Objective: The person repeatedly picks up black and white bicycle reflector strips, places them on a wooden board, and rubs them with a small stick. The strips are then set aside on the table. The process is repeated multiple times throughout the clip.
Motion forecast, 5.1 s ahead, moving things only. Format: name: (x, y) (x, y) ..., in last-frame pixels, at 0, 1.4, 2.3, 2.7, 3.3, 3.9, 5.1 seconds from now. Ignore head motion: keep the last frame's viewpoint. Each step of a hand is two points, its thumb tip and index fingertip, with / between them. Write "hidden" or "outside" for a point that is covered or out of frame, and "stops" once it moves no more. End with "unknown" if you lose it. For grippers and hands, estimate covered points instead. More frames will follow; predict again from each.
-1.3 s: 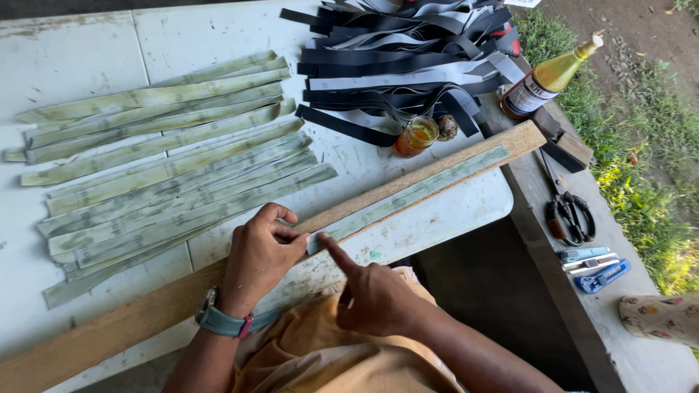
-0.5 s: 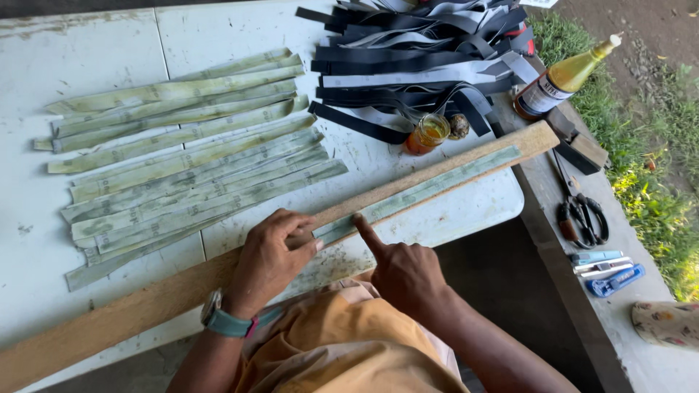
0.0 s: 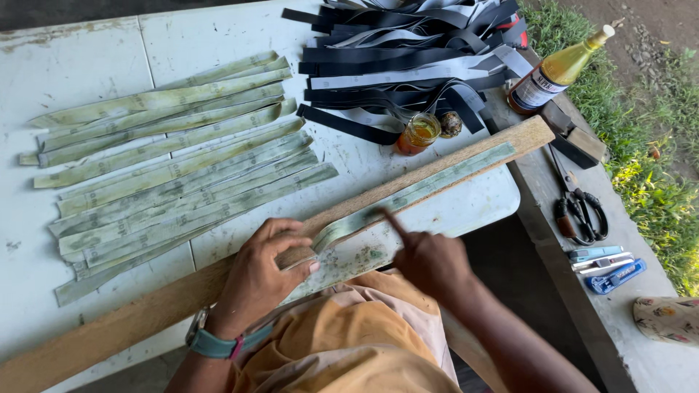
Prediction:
black and white reflector strip: (413, 193) (328, 146) (209, 158) stops
black and white reflector strip: hidden hidden hidden hidden hidden (462, 33) (442, 200)
left hand: (316, 268)/(307, 245) (145, 164)/(127, 142) outside (119, 117)/(145, 110) (450, 247)/(449, 244) (415, 148)/(399, 120) (365, 249)/(357, 229)
right hand: (406, 249)/(394, 203) (360, 151)/(328, 95) (313, 115)/(290, 65) (343, 137)/(307, 79) (439, 55)/outside (486, 14)/outside (559, 144)/(569, 110)

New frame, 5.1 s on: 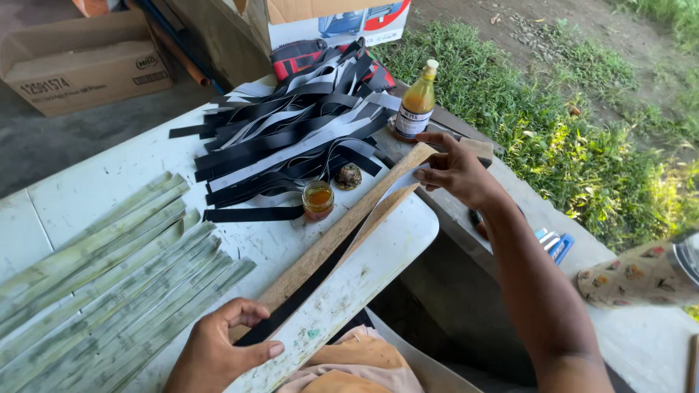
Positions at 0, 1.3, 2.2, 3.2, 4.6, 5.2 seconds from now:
left hand: (275, 337)/(265, 317) (250, 327)/(245, 322) (247, 341)/(241, 340) (240, 338)/(235, 336) (237, 337)/(234, 327) (237, 340)/(231, 337)
right hand: (417, 172)/(419, 137) (339, 201)/(313, 201) (437, 231)/(414, 178) (357, 314)/(329, 247) (349, 306)/(320, 268) (414, 209)/(397, 178)

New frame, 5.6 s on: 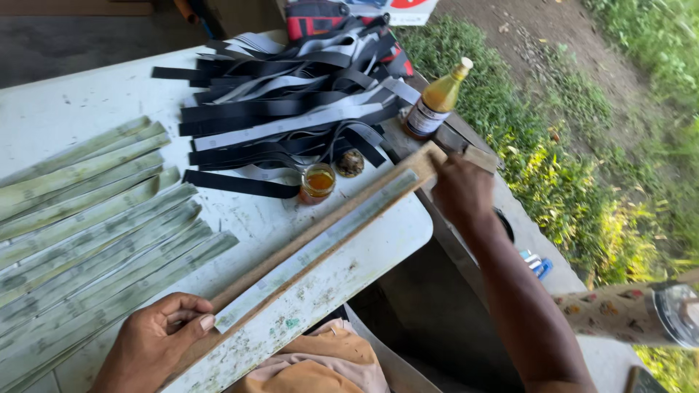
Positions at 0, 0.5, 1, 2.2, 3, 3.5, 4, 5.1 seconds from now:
right hand: (436, 179)/(419, 150) (341, 177)/(318, 176) (399, 208)/(378, 184) (373, 274)/(349, 222) (331, 203)/(326, 187) (380, 278)/(362, 214) (321, 332)/(309, 251) (333, 200)/(326, 183)

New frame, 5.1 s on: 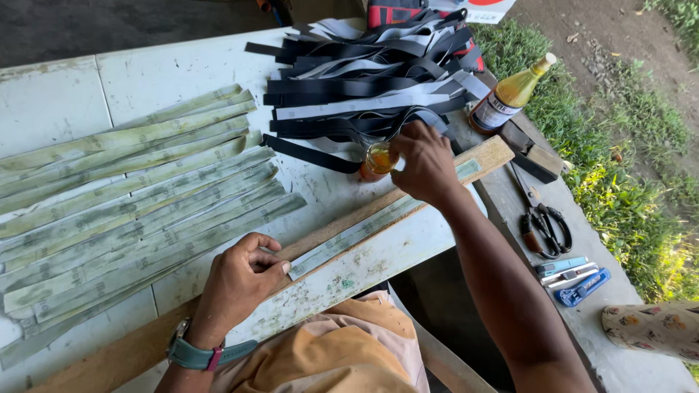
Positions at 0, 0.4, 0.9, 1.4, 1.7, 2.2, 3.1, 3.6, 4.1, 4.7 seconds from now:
black and white reflector strip: (382, 218) (387, 218) (392, 215) (389, 214) (390, 214) (387, 217) (377, 226) (390, 219) (421, 228) (295, 172)
left hand: (289, 265)/(277, 249) (290, 265)/(280, 249) (286, 250)/(279, 240) (297, 271)/(290, 255) (299, 274)/(291, 260) (292, 276)/(290, 268) (278, 285)/(272, 269) (280, 236)/(270, 218) (317, 218)/(305, 200) (164, 182)/(153, 151)
right hand: (400, 178)/(395, 161) (392, 284)/(392, 213) (332, 326)/(311, 253) (364, 287)/(350, 230) (383, 271)/(364, 220) (389, 263)/(370, 219) (475, 219)/(472, 177) (423, 272)/(402, 225) (421, 226)/(417, 175) (318, 194)/(266, 97)

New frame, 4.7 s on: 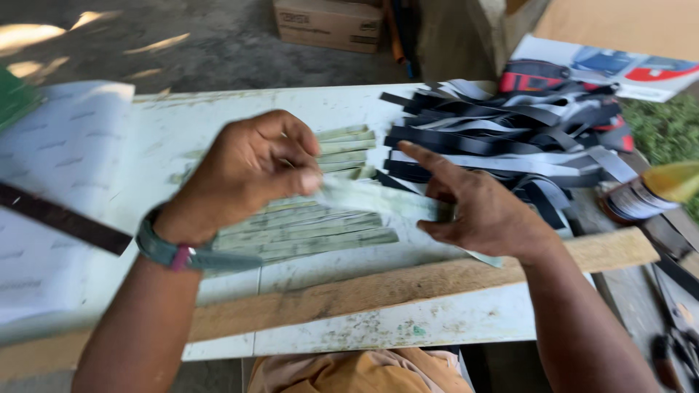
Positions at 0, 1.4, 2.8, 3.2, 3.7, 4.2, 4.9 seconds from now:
black and white reflector strip: (410, 204) (304, 180) stops
black and white reflector strip: hidden hidden (510, 269) (496, 275) (504, 279) (495, 280) (481, 282)
left hand: (319, 184)/(319, 161) (195, 167)/(184, 149) (398, 282)/(396, 266) (408, 295)/(400, 276) (403, 295)/(396, 282) (400, 290)/(391, 284) (378, 293)/(372, 292)
right hand: (423, 230)/(405, 139) (422, 184)/(423, 138) (631, 259)/(656, 236) (619, 247)/(608, 209) (541, 230)/(506, 219) (645, 279)/(631, 219) (626, 326)/(620, 266)

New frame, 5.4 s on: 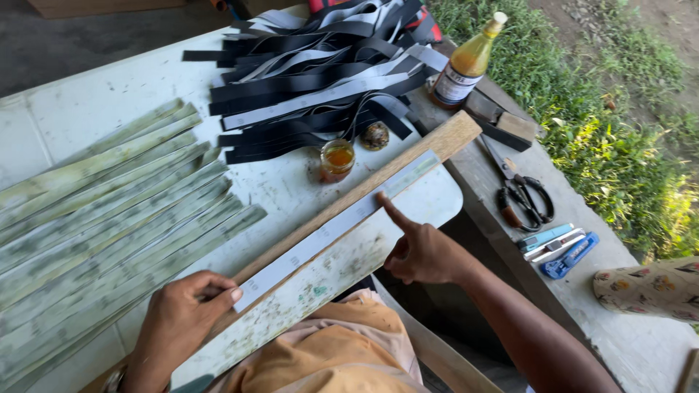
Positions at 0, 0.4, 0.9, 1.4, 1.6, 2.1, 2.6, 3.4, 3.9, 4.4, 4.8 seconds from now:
black and white reflector strip: (339, 226) (336, 225) (335, 223) (330, 229) (327, 228) (328, 232) (328, 232) (325, 229) (323, 230) (326, 226) (336, 221)
left hand: (239, 289)/(232, 288) (235, 290)/(229, 288) (234, 287)/(234, 284) (231, 289)/(229, 286) (229, 291)/(227, 288) (230, 297)/(228, 297) (229, 297)/(228, 290) (224, 297)/(221, 289) (220, 298)/(213, 293) (226, 296)/(215, 280) (212, 292)/(204, 281)
right hand: (393, 265)/(385, 192) (334, 320)/(306, 249) (331, 299)/(320, 231) (379, 253)/(369, 227) (405, 236)/(386, 195) (443, 187)/(423, 151) (376, 164)/(345, 151) (420, 201)/(400, 146) (419, 212)/(411, 157) (348, 293)/(317, 222) (305, 330)/(262, 266)

